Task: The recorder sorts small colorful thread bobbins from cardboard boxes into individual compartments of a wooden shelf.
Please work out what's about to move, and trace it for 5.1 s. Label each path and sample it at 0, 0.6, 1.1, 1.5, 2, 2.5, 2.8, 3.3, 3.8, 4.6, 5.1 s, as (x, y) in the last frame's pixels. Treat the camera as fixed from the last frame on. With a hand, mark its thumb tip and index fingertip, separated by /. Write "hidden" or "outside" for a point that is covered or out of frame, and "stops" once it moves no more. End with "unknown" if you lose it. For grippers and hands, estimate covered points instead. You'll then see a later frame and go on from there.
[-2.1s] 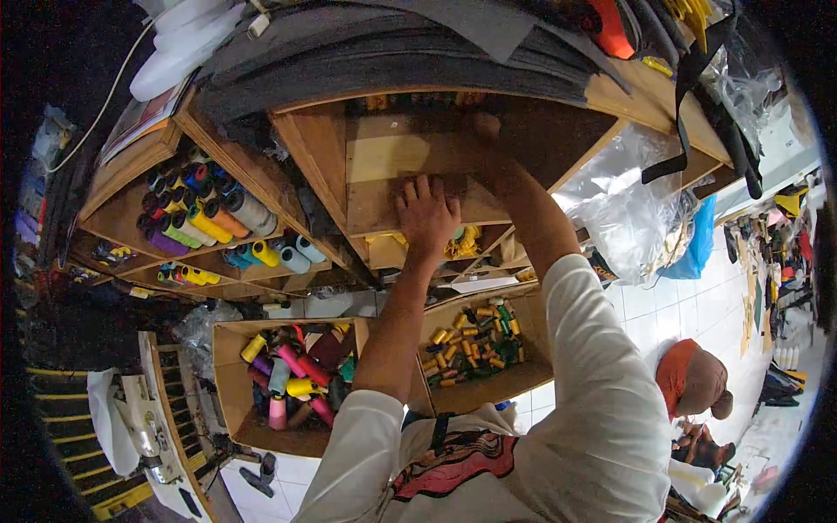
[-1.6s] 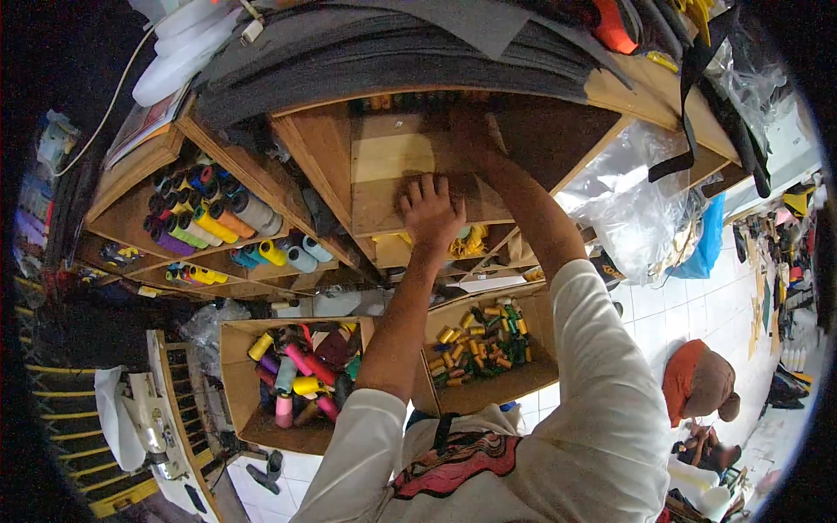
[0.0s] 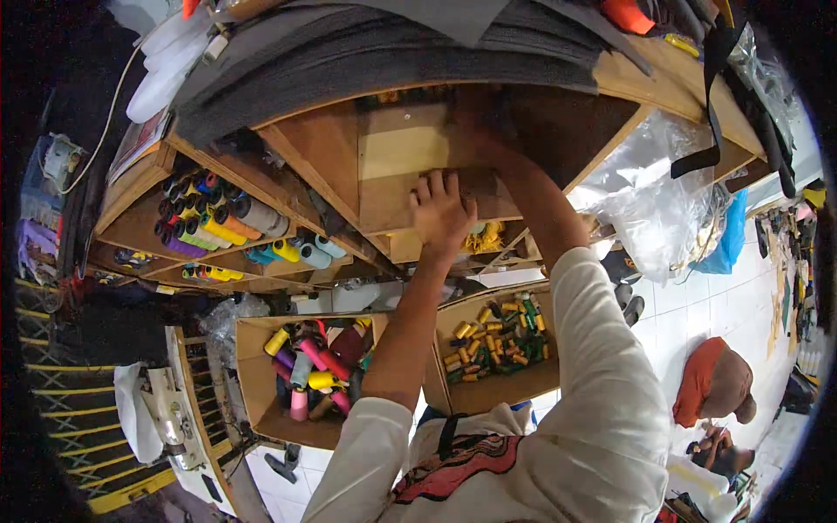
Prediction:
left hand: (466, 196)/(448, 174) (463, 195)/(448, 172) (469, 194)/(448, 172) (466, 194)/(448, 173) (464, 193)/(446, 169) (463, 189)/(447, 169) (465, 187)/(448, 164) (478, 369)/(478, 357) (476, 368)/(471, 365) (499, 357)/(497, 351) (514, 347)/(520, 338)
right hand: (453, 107)/(456, 95) (441, 110)/(444, 97) (440, 108)/(442, 96) (438, 106)/(440, 93) (434, 107)/(435, 96) (479, 222)/(478, 197) (536, 370)/(536, 354) (625, 446)/(628, 433) unknown

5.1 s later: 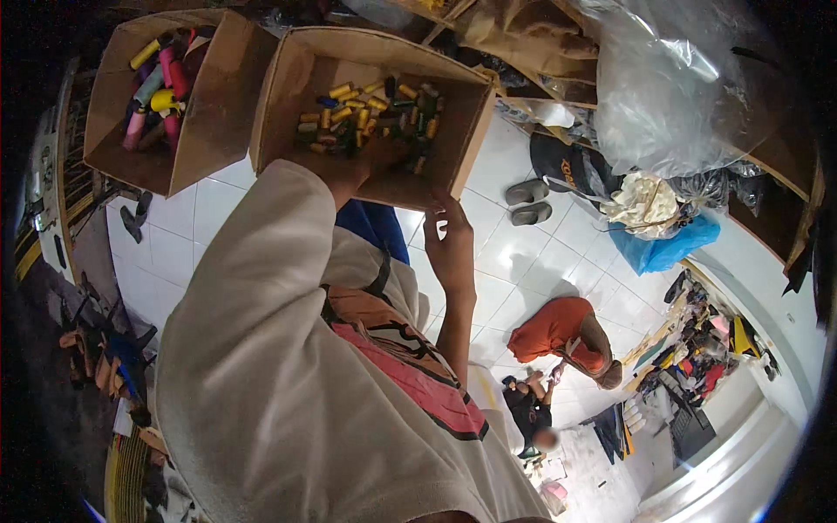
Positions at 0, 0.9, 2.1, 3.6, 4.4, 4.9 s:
green thread bobbin: hidden hidden hidden hidden (81, 101) (100, 70)
left hand: (395, 148)/(408, 144) (396, 124)/(399, 115) (401, 136)/(400, 128) unknown

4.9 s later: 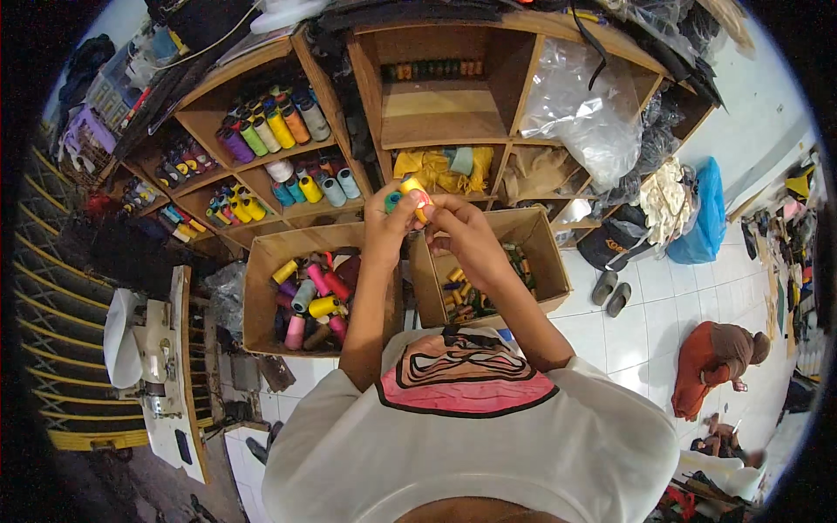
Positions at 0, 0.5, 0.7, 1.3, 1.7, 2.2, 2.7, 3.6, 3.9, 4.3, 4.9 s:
yellow thread bobbin: (416, 196) (444, 176) (469, 168) (441, 127) (412, 89) hidden hidden (384, 76) stops
green thread bobbin: (392, 201) (413, 186) (422, 177) (410, 109) (407, 107) (412, 103) (410, 106) (398, 87) hidden hidden hidden
left hand: (415, 185)/(417, 191) (410, 175)/(426, 176) (424, 156)/(426, 158) (415, 116)/(403, 113) (421, 120)/(406, 119) (415, 132)/(406, 116) (425, 129)/(411, 119) (418, 121)/(398, 110) (422, 122)/(405, 111) (421, 125)/(406, 118) (409, 126)/(398, 122)
right hand: (430, 204)/(420, 203) (456, 186)/(445, 186) (469, 175)/(460, 173) (431, 136)/(434, 141) (409, 87)/(416, 96) (395, 94)/(400, 86) (401, 93)/(407, 90) (398, 106)/(410, 105) (397, 92)/(408, 95) (398, 90)/(407, 89) (392, 97)/(397, 97)

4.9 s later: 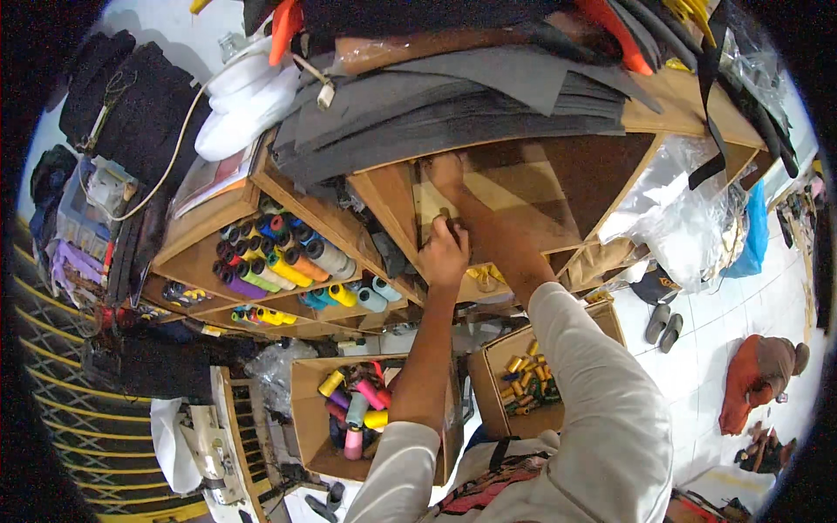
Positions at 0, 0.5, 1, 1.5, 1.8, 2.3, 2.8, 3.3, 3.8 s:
left hand: (450, 227)/(435, 221) (445, 227)/(434, 226) (451, 212)/(435, 208) (457, 246)/(444, 230) (530, 326)/(521, 308) (525, 388)/(522, 386) (546, 373)/(529, 356) (537, 354)/(525, 348) (551, 362)/(545, 357)
right hand: (417, 167)/(424, 166) (474, 228)/(482, 220) (599, 370)/(608, 358) (627, 381)/(633, 366) (625, 376)/(629, 361) (618, 383)/(615, 371) (646, 393)/(636, 384) (643, 393)/(633, 384) (641, 388)/(635, 380)

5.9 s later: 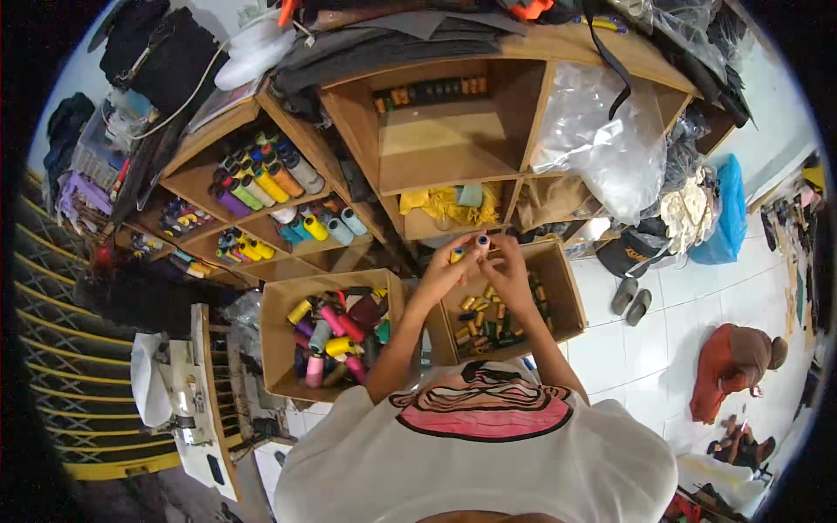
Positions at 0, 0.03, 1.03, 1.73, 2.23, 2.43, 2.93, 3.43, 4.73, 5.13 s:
pale bobbin with blue tip: (481, 246) (479, 244) (429, 147) hidden hidden hidden hidden hidden hidden hidden
yellow thread bobbin: (456, 255) (455, 253) (403, 153) (404, 156) (407, 157) (418, 150) (411, 153) (406, 151) hidden hidden
left hand: (476, 248)/(481, 236) (473, 244)/(476, 233) (415, 148)/(400, 147) (414, 154)/(398, 155) (414, 158)/(396, 159) (424, 148)/(406, 150) (416, 165)/(402, 157) (413, 164)/(399, 155) (411, 154)/(404, 158) (413, 155)/(403, 157)
right hand: (479, 255)/(486, 236) (479, 252)/(485, 233) (426, 159)/(435, 150) (400, 111)/(408, 110) (396, 108)/(405, 112) (413, 112)/(416, 110) (415, 156)/(406, 140) (407, 156)/(404, 141) (412, 99)/(410, 93) (401, 107)/(406, 105)

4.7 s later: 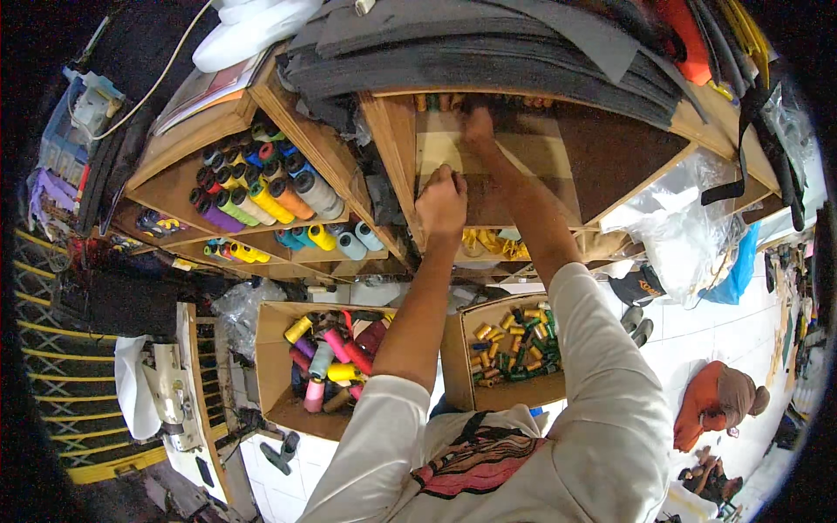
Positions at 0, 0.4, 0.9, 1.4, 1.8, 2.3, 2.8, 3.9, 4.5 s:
left hand: (454, 170)/(444, 173) (456, 172)/(442, 171) (446, 179)/(437, 180) (448, 175)/(437, 175) (448, 176)/(440, 173) (453, 170)/(439, 164) (511, 313)/(508, 309) (499, 335)/(483, 327) (485, 365)/(479, 354)
right hand: (458, 96)/(455, 87) (442, 103)/(448, 100) (434, 108)/(442, 105) (446, 110)/(452, 111) (456, 134)/(459, 130) (543, 341)/(547, 331) (594, 358)/(598, 344) (616, 383)/(612, 373) (537, 353)/(532, 342)

